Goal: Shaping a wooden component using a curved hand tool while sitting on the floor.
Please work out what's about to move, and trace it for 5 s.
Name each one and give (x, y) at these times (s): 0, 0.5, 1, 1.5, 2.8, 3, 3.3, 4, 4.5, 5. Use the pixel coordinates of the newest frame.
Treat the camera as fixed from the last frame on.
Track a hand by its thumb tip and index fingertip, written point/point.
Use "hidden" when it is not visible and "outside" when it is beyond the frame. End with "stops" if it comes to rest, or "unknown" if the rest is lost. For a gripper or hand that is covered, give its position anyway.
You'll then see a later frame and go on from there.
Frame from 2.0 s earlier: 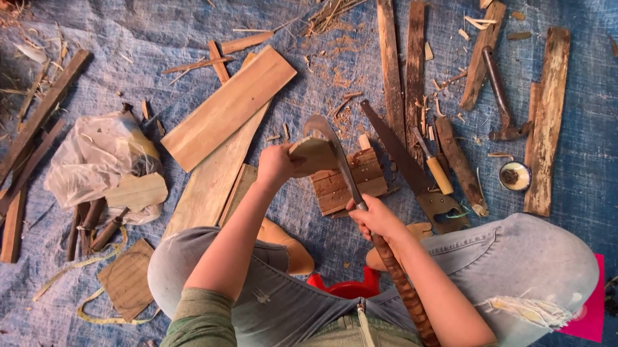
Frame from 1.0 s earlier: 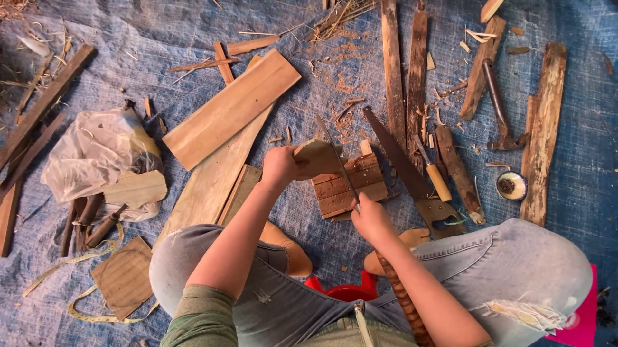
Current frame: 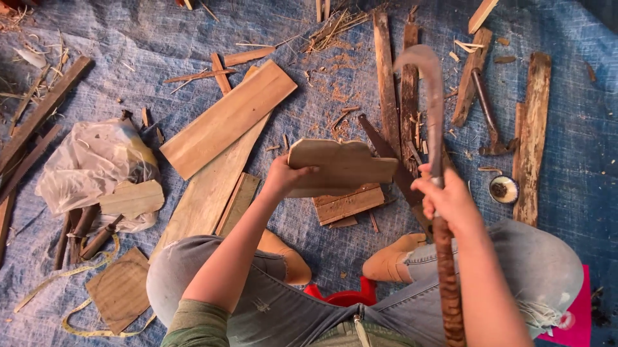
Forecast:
curved billhook with long wooden handle: (439, 204) (457, 200) (405, 198) (415, 205) (396, 233) (393, 237) (385, 242) (379, 245) stops
shaped wooden board with scalloped edge: (340, 167) (370, 176) (339, 239) (328, 168) (323, 172) (320, 176) (313, 172) stops
left hand: (314, 171)/(307, 163) (320, 188)/(331, 170) (357, 189)/(380, 205) (312, 149)/(307, 156) (300, 178)/(303, 167) (294, 180)/(293, 171) (290, 173)/(287, 164) stops
right hand: (419, 180)/(423, 167) (438, 153)/(443, 157) (375, 171)/(381, 167) (391, 177)/(394, 168) (378, 196)/(375, 204) (370, 203)/(371, 219) (367, 209)/(377, 208) (354, 208)/(360, 212) stops

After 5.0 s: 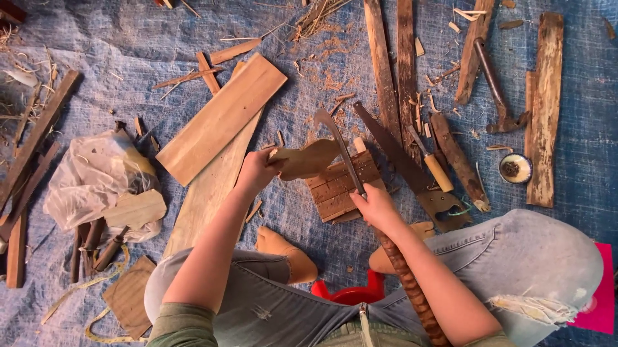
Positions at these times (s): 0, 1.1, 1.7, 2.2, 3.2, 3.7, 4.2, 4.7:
curved billhook with long wooden handle: (379, 228) (379, 219) (376, 227) (379, 225) (383, 216) (396, 213) (381, 230) (382, 222)
right hand: (355, 197)/(356, 200) (355, 186)/(362, 196) (351, 193)/(354, 199) (352, 193)/(354, 196) (360, 186)/(359, 185) (373, 188)/(373, 185) (357, 202)/(356, 200) (358, 197)/(358, 193)

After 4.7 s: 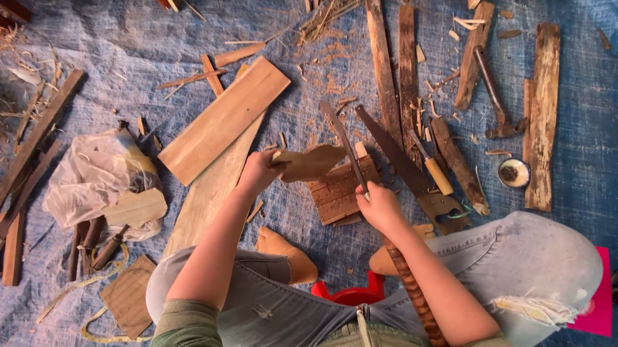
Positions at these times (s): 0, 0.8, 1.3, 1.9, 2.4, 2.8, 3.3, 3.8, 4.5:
curved billhook with long wooden handle: (381, 224) (474, 187) (450, 187) (439, 190) (413, 212) (384, 231) (384, 230) (377, 226) (373, 231)
shaped wooden board with scalloped edge: (310, 163) (386, 150) (382, 168) (336, 166) (319, 158) (320, 158) (311, 157) stops
left hand: (287, 168)/(285, 157) (337, 207)/(352, 205) (343, 210)/(353, 156) (324, 141)/(319, 132) (308, 141)/(303, 132) (304, 151)/(302, 143) (302, 153)/(296, 150) (304, 158)/(295, 155) (305, 156)/(295, 157)
right hand: (358, 198)/(358, 194) (460, 137)/(453, 144) (421, 153)/(430, 144) (413, 151)/(414, 140) (395, 175)/(387, 172) (359, 190)/(365, 193) (359, 189)/(365, 191) (353, 187)/(357, 193) (344, 193)/(352, 200)

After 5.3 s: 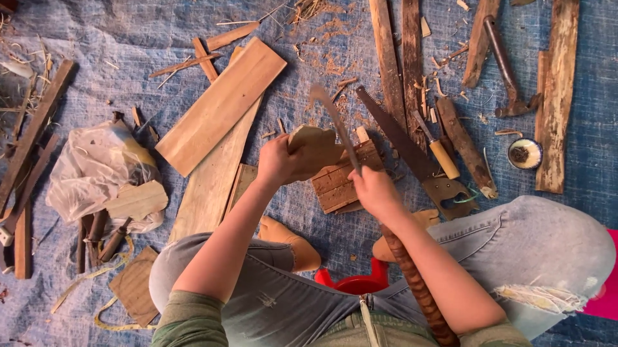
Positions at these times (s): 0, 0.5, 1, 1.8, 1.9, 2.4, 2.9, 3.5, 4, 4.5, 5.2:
curved billhook with long wooden handle: (380, 214) (373, 223) (374, 224) (373, 223) (374, 218) (375, 222) (379, 221) (375, 223) (373, 226) (370, 226) (378, 230)
right hand: (350, 173)/(359, 188) (350, 181)/(352, 186) (346, 181)/(350, 186) (347, 180)/(349, 189) (348, 181)/(352, 185) (347, 183)/(349, 195) (353, 181)/(346, 187) (346, 179)/(341, 190) (348, 183)/(351, 190) (345, 187)/(352, 192) (353, 185)/(357, 187)

